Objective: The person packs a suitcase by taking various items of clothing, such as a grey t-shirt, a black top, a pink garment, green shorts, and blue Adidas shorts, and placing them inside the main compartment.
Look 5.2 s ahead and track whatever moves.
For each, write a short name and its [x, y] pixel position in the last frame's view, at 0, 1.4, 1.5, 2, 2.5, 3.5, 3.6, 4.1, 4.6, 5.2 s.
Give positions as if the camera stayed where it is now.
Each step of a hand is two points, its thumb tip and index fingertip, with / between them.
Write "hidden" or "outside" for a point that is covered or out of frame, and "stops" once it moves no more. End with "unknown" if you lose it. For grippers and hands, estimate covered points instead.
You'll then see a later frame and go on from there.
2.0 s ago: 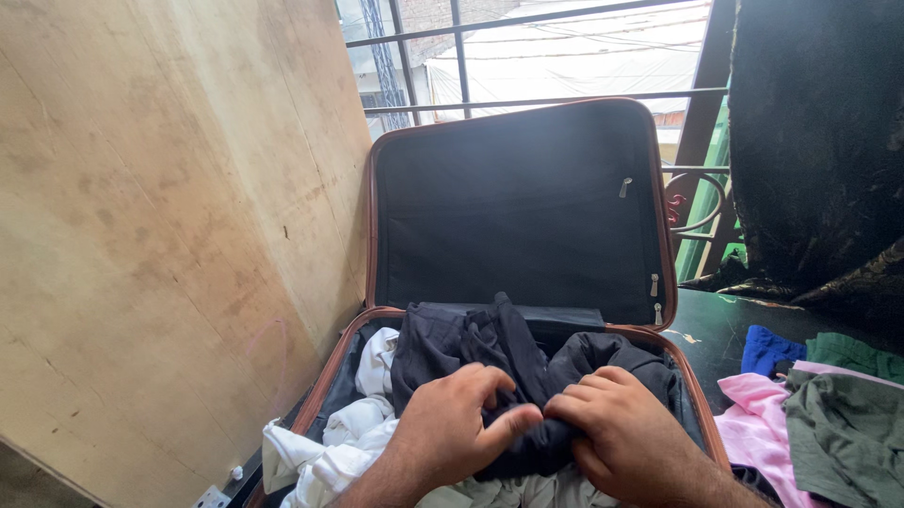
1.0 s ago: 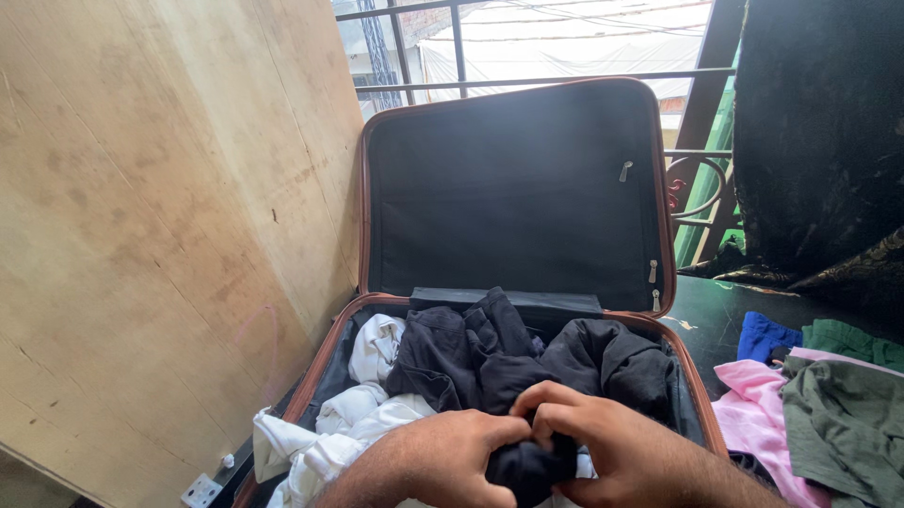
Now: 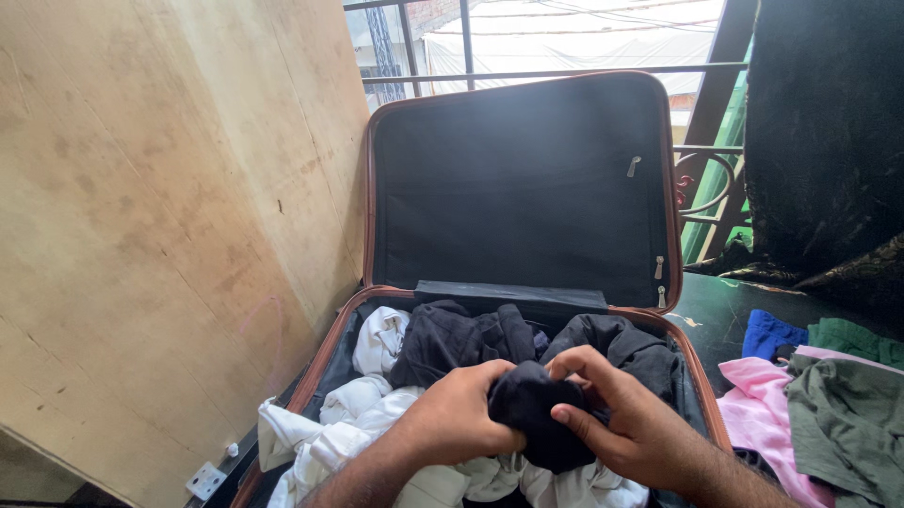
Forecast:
black garment: [534, 406] [578, 438] [567, 441] [466, 474] [449, 506] [483, 462] stops
grey-green t-shirt: [847, 423] [847, 423] [847, 423] [847, 423] [847, 423] outside outside outside [694, 282] [478, 295]
left hand: [512, 447]/[518, 394] [533, 475]/[550, 395] [528, 463]/[542, 407] [459, 499]/[506, 442] [499, 500]/[503, 477] outside/[858, 431] outside/[878, 475] outside [710, 274]/[725, 262] [478, 226]/[495, 221]
right hand: [554, 409]/[544, 372] [589, 357]/[545, 406] [601, 355]/[551, 385] [528, 507]/[503, 483] outside/[495, 506] outside outside outside [860, 483]/[878, 299] [565, 360]/[542, 341]

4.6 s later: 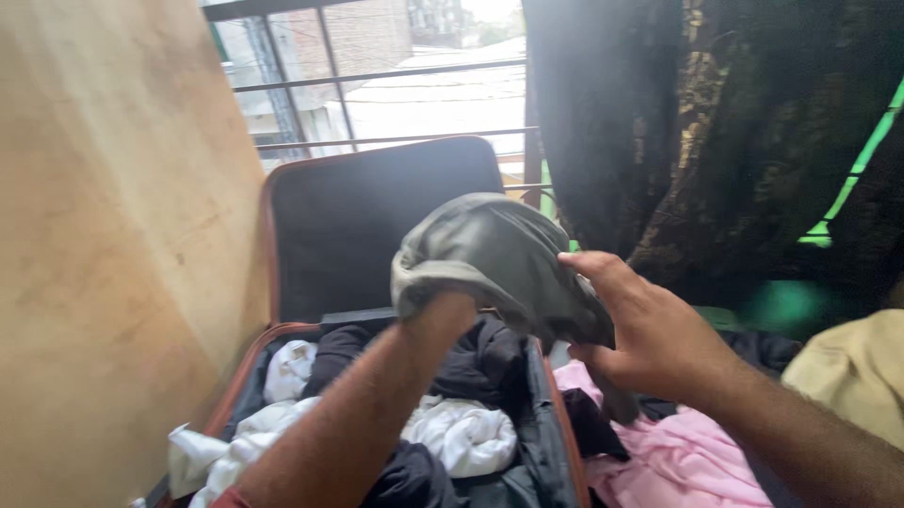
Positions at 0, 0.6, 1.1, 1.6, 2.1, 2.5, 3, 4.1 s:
grey-green t-shirt: [497, 265] [356, 300] [411, 352] [432, 337] [426, 339] [430, 339] [401, 328] [418, 332]
left hand: [498, 257]/[512, 251] [360, 249]/[375, 245] [393, 337]/[397, 346] [349, 300]/[386, 331] [423, 336]/[424, 317] [313, 279]/[322, 277] [449, 390]/[444, 306] [406, 314]/[413, 312]
right hand: [569, 353]/[565, 254] [425, 331]/[414, 325] [499, 337]/[477, 357] [495, 323]/[480, 327] [506, 325]/[487, 327] [537, 345]/[520, 324] [484, 357]/[476, 350] [486, 374]/[473, 372]

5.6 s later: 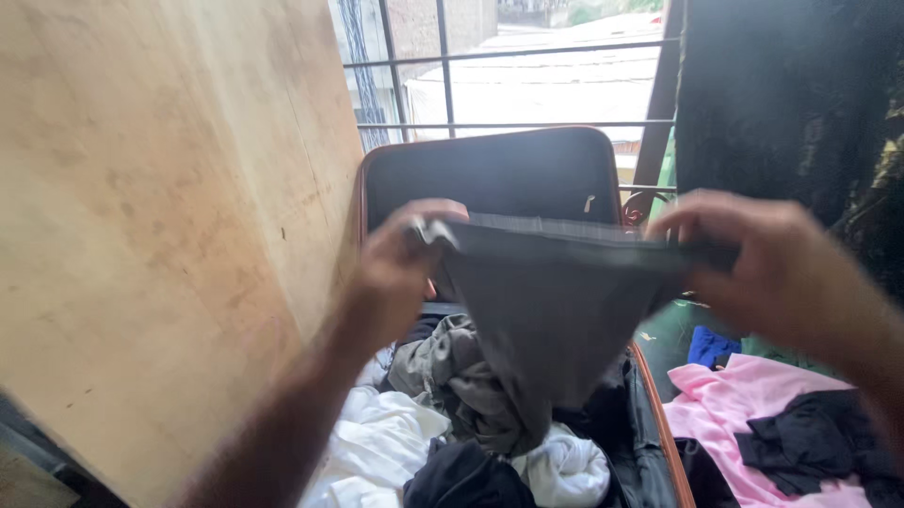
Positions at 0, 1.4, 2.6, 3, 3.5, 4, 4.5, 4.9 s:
grey-green t-shirt: [544, 317] [490, 350] [513, 357] [509, 350] [508, 347] [507, 332] [496, 327] [501, 326]
left hand: [440, 238]/[457, 225] [390, 410]/[408, 412] [488, 436]/[487, 419] [506, 453]/[490, 437] [496, 421]/[478, 410] [499, 413]/[493, 404] [500, 385]/[490, 381] [515, 411]/[514, 387]
right hand: [663, 272]/[653, 244] [635, 413]/[618, 400] [580, 464]/[574, 434] [578, 478]/[551, 452] [566, 452]/[562, 428] [569, 419]/[549, 394] [535, 432]/[530, 385] [549, 388]/[547, 383]

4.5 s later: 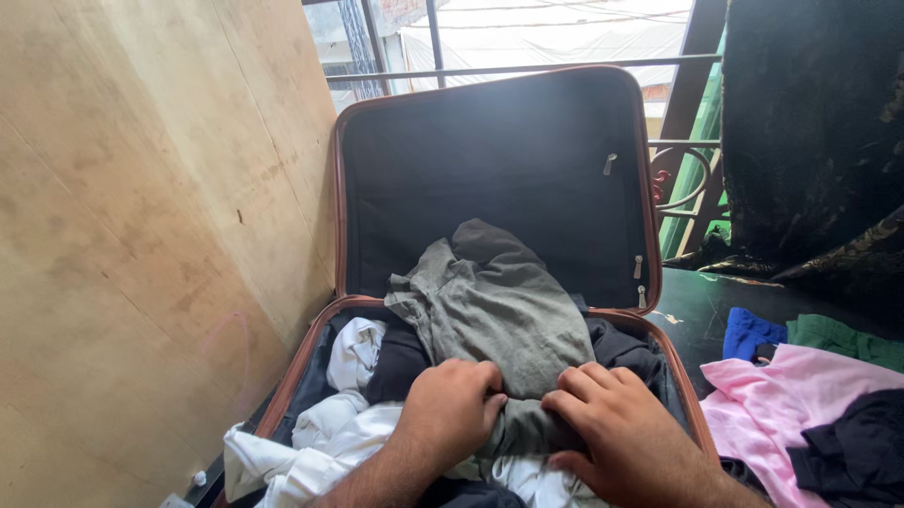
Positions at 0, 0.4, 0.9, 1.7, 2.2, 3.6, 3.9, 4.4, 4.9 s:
grey-green t-shirt: [501, 327] [507, 327] [496, 330] [512, 353] [506, 355] [527, 394] [547, 418] [536, 428] [528, 428]
left hand: [505, 398]/[494, 392] [524, 436]/[523, 404] [533, 416]/[511, 398] [515, 462]/[513, 405] [535, 426]/[506, 409] [525, 451]/[514, 420] [527, 456]/[529, 393] [539, 453]/[531, 412] [488, 460]/[512, 383]
right hand: [549, 462]/[543, 403] [566, 405]/[564, 395] [566, 438]/[535, 394] [578, 451]/[552, 401] [584, 453]/[539, 397] [563, 452]/[530, 396] [567, 462]/[546, 392] [550, 461]/[532, 409] [551, 480]/[524, 389]

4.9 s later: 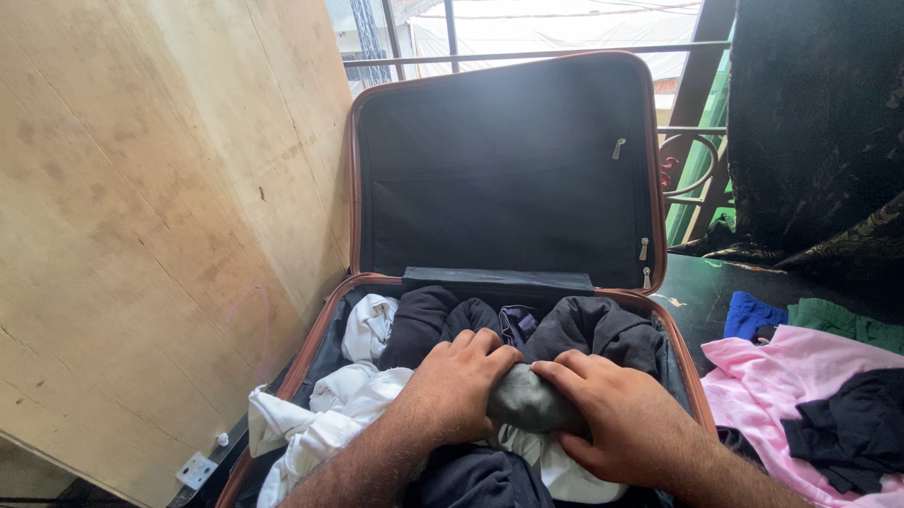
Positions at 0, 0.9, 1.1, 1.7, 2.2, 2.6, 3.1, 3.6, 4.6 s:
grey-green t-shirt: [531, 398] [564, 436] [550, 423] [574, 464] stops
navy-black top: [850, 428] [850, 428] [850, 428] outside outside outside outside [514, 318] [502, 403]
left hand: [493, 430]/[516, 358] [551, 460]/[572, 451] [561, 447]/[581, 430] outside outside outside [764, 223]/[718, 183] [355, 221]/[367, 211] [519, 397]/[528, 364]
right hand: [552, 445]/[527, 362] outside/[560, 503] [572, 487]/[583, 478] outside outside outside outside [584, 259]/[568, 260] [530, 352]/[527, 340]

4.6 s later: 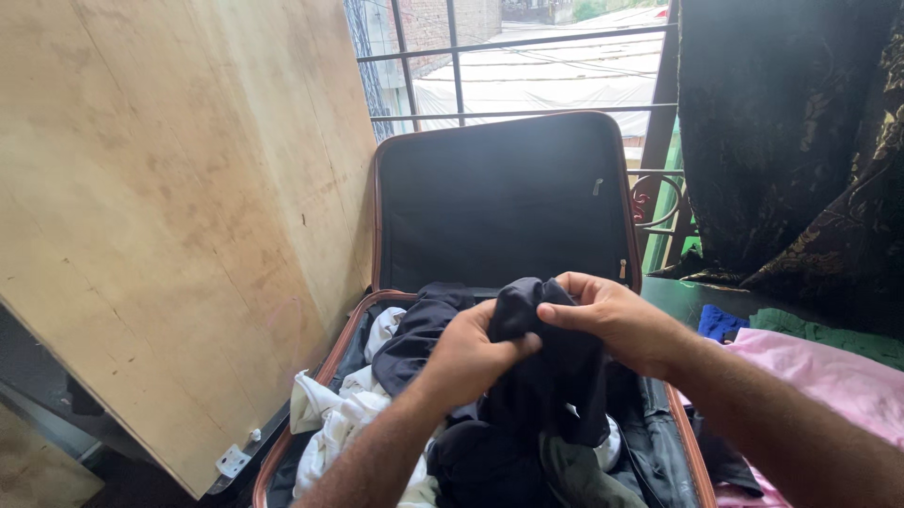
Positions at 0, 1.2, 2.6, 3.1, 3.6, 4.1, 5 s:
navy-black top: [523, 353] [472, 234] [524, 139] [539, 297] [520, 339] [524, 321] [525, 318]
left hand: [537, 340]/[542, 319] [506, 13]/[508, 28] [401, 34]/[406, 26] [446, 267]/[447, 262] [468, 359]/[478, 354] [494, 381]/[498, 348] [508, 372]/[501, 350]
right hand: [544, 308]/[540, 306] [575, 8]/[528, 51] [622, 38]/[629, 34] [631, 289]/[638, 267] [586, 363]/[570, 343] [589, 401]/[565, 369] [593, 404]/[562, 365]

